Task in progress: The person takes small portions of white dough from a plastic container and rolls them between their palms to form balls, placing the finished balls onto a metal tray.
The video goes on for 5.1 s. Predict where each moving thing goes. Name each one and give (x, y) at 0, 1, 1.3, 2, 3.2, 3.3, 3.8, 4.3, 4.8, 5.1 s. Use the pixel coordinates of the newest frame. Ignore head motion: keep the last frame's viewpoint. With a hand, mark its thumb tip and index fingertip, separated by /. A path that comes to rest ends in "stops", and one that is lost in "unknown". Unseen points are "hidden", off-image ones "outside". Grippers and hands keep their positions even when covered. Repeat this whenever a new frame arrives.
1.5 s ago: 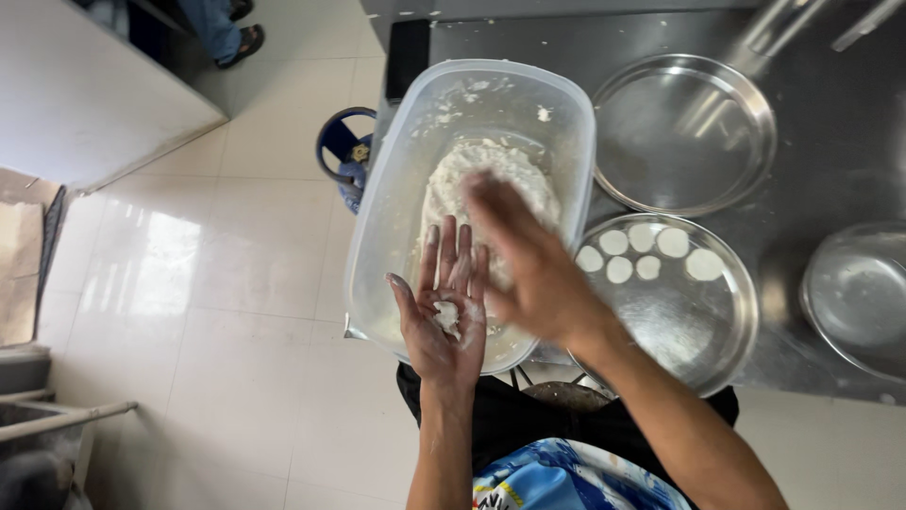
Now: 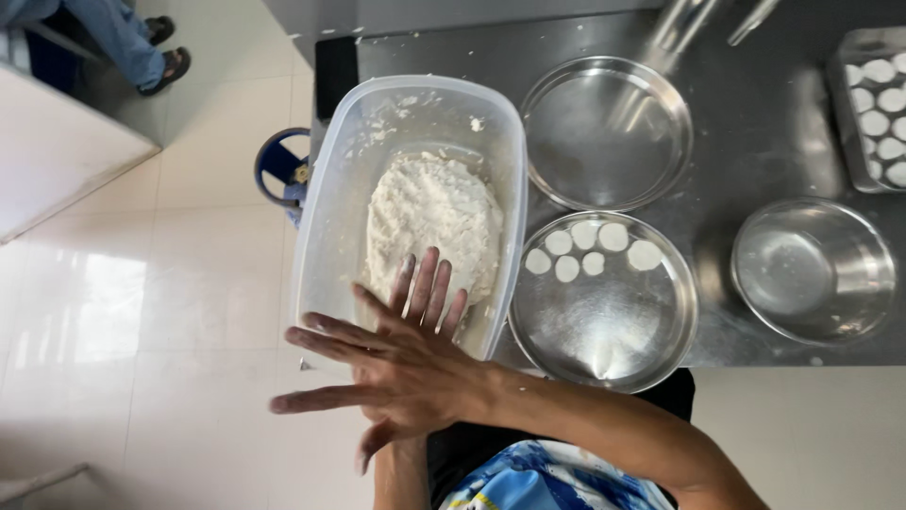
small white dough ball: hidden (533, 298) (585, 305) (631, 310) (632, 302) (629, 302) (626, 296) (611, 265) (610, 273) (604, 268)
left hand: (309, 387)/(313, 302) (529, 332)/(522, 289) (593, 319)/(582, 281) (613, 300)/(614, 277) (632, 311)/(615, 268) (633, 310)/(611, 263) (620, 292)/(604, 257) (592, 331)/(577, 294) (535, 394)/(522, 352) (458, 373)/(436, 342)
right hand: (360, 399)/(300, 330) (526, 316)/(517, 264) (671, 277)/(586, 266) (626, 326)/(623, 298) (637, 311)/(641, 277) (636, 310)/(642, 279) (632, 304)/(640, 270) (611, 272)/(625, 250) (618, 280)/(626, 249) (615, 283)/(627, 255)

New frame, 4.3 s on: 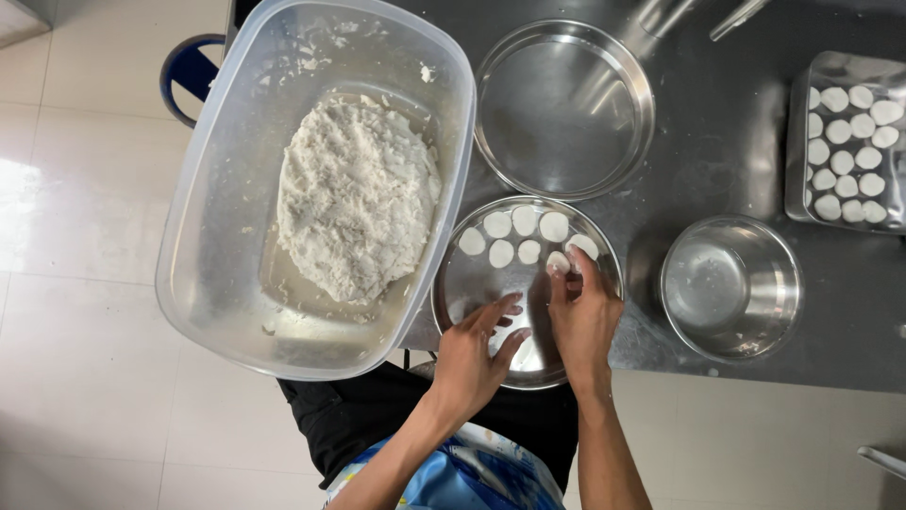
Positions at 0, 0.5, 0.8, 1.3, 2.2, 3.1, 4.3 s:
left hand: (525, 333)/(516, 293) (452, 402)/(445, 357) (373, 372)/(351, 338) (345, 351)/(323, 316) (285, 290)/(260, 259) (286, 287)/(260, 257) (221, 247)/(204, 238)
right hand: (556, 271)/(574, 249) (561, 280)/(575, 250) (559, 281)/(576, 255) (560, 283)/(576, 258) (554, 280)/(567, 261) (548, 278)/(557, 266) (314, 143)/(349, 105)

